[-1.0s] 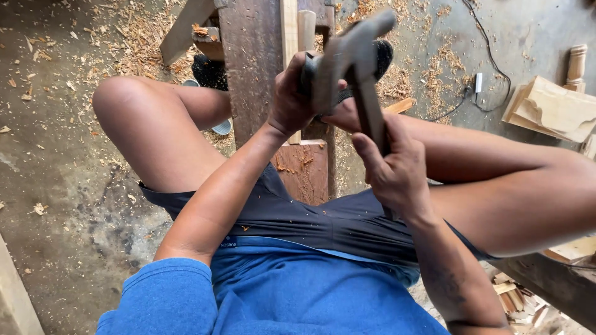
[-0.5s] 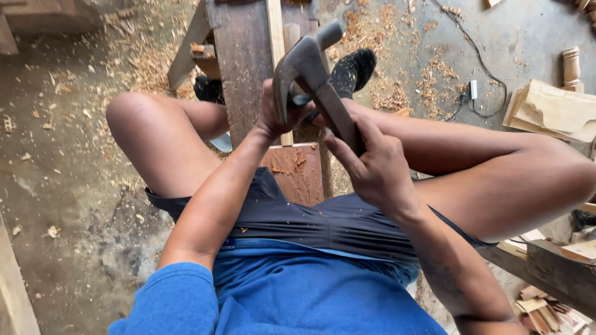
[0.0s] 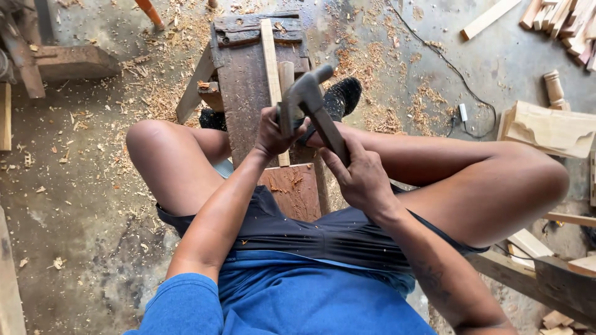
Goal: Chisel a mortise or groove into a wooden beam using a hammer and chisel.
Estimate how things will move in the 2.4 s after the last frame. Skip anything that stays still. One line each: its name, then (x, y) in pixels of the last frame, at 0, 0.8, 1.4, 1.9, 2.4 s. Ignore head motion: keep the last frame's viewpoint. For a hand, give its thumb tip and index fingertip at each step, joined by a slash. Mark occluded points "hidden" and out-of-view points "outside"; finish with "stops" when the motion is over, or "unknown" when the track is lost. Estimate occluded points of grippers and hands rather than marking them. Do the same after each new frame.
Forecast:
claw hammer: (318, 114) (338, 116) (356, 94) (343, 114) (358, 114)
dark-handled chisel: (280, 118) (289, 109) (292, 118) (274, 94) (247, 75)
left hand: (309, 122)/(299, 121) (306, 109)/(303, 104) (310, 119)/(305, 111) (292, 87)/(292, 93) (268, 73)/(254, 62)
right hand: (324, 151)/(334, 142) (336, 155)/(340, 152) (350, 147)/(354, 144) (338, 148)/(339, 154) (352, 136)/(344, 149)

